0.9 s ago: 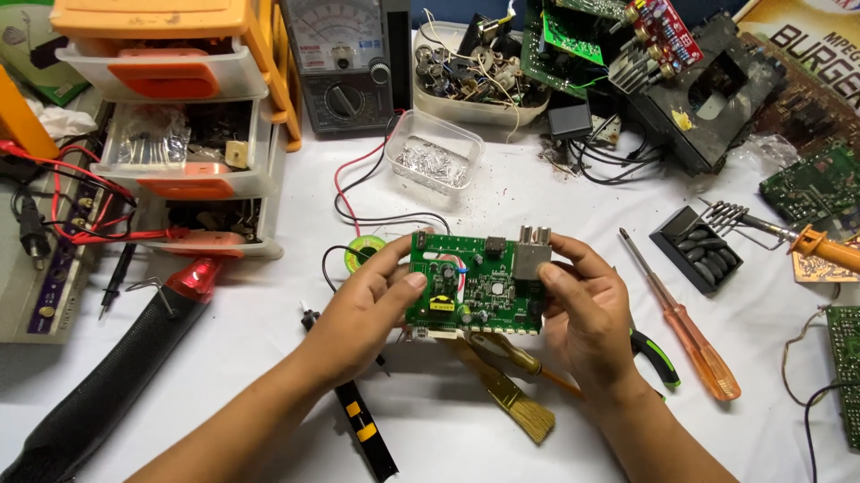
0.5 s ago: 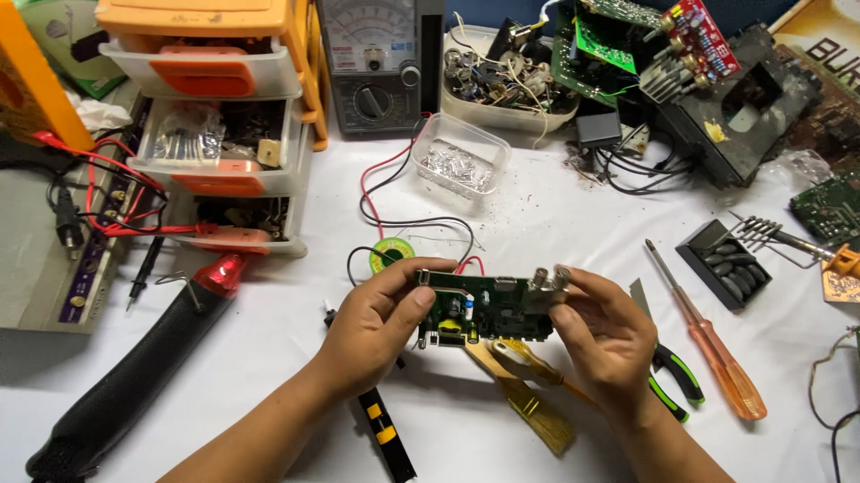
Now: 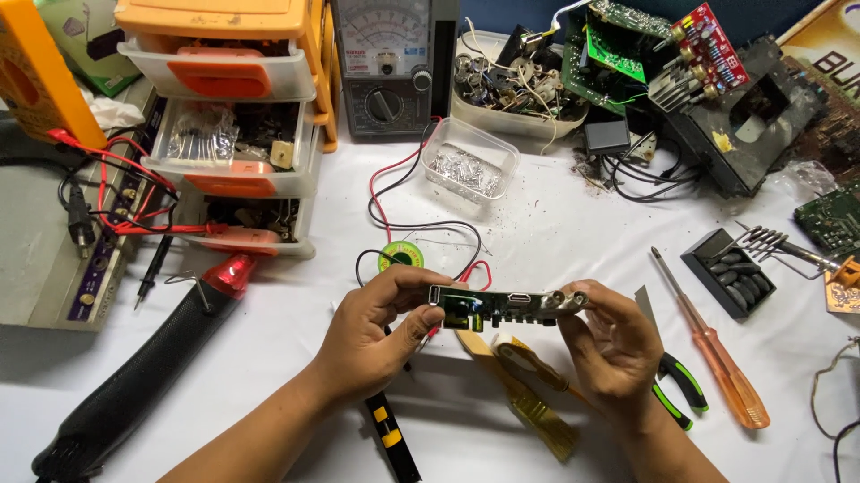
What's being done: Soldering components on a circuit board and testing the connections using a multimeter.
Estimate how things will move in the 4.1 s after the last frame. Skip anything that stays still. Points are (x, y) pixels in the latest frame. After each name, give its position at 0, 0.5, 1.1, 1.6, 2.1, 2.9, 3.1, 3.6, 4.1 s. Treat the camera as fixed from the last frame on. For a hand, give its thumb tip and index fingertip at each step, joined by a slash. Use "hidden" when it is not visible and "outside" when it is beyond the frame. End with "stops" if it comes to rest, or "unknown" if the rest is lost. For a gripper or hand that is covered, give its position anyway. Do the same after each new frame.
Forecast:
green circuit board with silver tuner: (500, 306) (497, 306) (475, 316) (484, 301) (469, 279) (471, 279) (470, 278) stops
left hand: (440, 313)/(450, 284) (438, 318)/(442, 284) (417, 280)/(423, 266) (430, 290)/(446, 240) (409, 275)/(417, 229) (407, 276)/(415, 232) (410, 271)/(420, 227) (404, 269)/(408, 222) (407, 276)/(404, 216)
right hand: (569, 323)/(581, 294) (559, 316)/(570, 292) (546, 309)/(547, 266) (549, 284)/(548, 255) (550, 279)/(555, 256) (551, 293)/(538, 268) (548, 298)/(540, 272) (550, 311)/(546, 301) (536, 308)/(539, 309)

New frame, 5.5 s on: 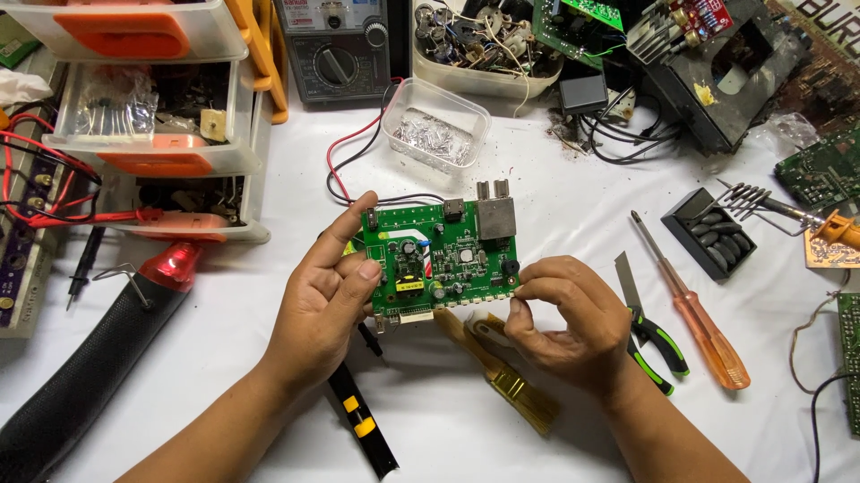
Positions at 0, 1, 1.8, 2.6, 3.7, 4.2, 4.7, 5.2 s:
left hand: (375, 267)/(370, 196) (375, 265)/(373, 197) (376, 265)/(374, 196) (374, 263)/(374, 196) (389, 279)/(383, 202) stops
right hand: (522, 289)/(523, 294) (522, 289)/(523, 294) (519, 291)/(522, 296) (522, 291)/(522, 296) (537, 283)/(534, 279) stops

